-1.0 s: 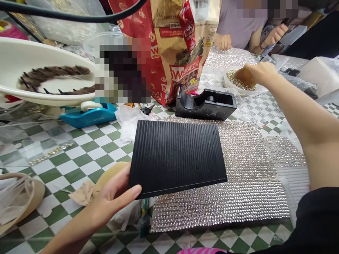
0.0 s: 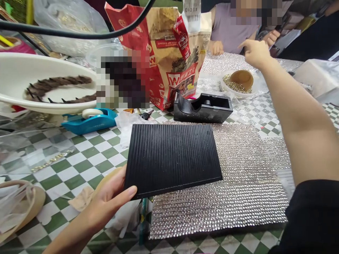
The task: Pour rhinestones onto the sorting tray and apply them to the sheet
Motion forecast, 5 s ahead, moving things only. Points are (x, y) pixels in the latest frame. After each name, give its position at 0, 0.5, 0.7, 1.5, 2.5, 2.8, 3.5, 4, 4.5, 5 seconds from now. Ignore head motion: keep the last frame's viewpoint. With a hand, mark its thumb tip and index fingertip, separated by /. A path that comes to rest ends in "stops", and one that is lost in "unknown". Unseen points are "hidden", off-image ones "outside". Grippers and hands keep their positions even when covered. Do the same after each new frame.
left hand: (139, 184)/(148, 159) (139, 180)/(149, 159) (140, 180)/(149, 160) (139, 179)/(147, 165) (137, 174)/(145, 165) (138, 176)/(146, 165) (137, 178)/(145, 163) (138, 176)/(144, 162) (137, 177)/(143, 163) (138, 174)/(143, 165)
right hand: (236, 59)/(240, 53) (208, 71)/(210, 67) (203, 72)/(206, 70) unknown

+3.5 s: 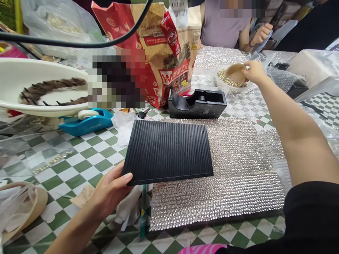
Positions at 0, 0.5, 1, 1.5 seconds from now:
right hand: (237, 71)/(240, 68) (237, 74)/(240, 74) (239, 75)/(242, 76) (243, 73)/(245, 73)

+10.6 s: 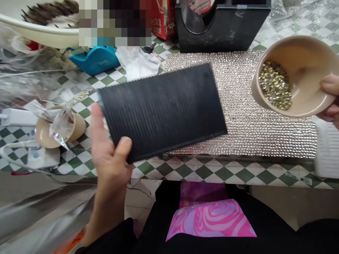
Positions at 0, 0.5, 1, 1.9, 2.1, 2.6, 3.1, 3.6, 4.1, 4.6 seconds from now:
black grooved sorting tray: (163, 111) (115, 77) (136, 83) stops
small tan bowl: hidden (239, 23) (141, 45) (136, 47) (133, 49) (132, 49) (132, 48) (134, 46) (134, 49) (133, 43)
left hand: (137, 136)/(100, 104) (90, 87)/(81, 73) (103, 83)/(109, 84) (112, 91)/(113, 91) (112, 91)/(113, 95) (113, 96)/(104, 93) (113, 96)/(103, 93) (114, 96)/(103, 94) (114, 96)/(104, 94) (112, 93)/(107, 92)

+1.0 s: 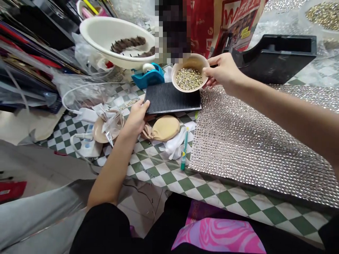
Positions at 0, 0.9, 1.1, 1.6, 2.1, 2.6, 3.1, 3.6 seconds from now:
small tan bowl: (190, 73) (184, 73) (182, 74) (180, 74) (181, 74) (183, 72) (182, 75) (183, 70)
left hand: (150, 96)/(153, 97) (154, 102)/(154, 103) (154, 103)/(153, 105) (154, 107)/(147, 103) (154, 106)/(147, 103) (154, 106)/(146, 104) (154, 106)/(147, 104) (153, 104)/(149, 102)
right hand: (204, 75)/(198, 75) (197, 67)/(190, 64) (195, 67)/(188, 65) (194, 69)/(185, 64) (194, 68)/(186, 66) (195, 68)/(187, 65) (194, 74)/(190, 74) (195, 71)/(189, 69)

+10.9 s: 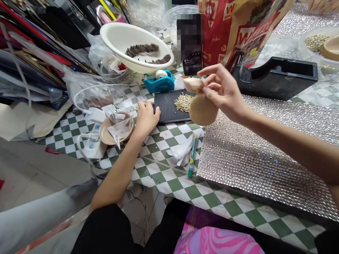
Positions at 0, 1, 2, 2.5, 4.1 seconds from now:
beige cloth-wrapped pad: (203, 108) (205, 76) (182, 99) (183, 79) (177, 101)
left hand: (159, 108)/(156, 104) (162, 101)/(164, 95) (153, 103)/(149, 96) stops
right hand: (203, 91)/(199, 79) (188, 91)/(187, 71) (172, 108)/(165, 94) (178, 87)/(169, 70) (171, 106)/(167, 97)

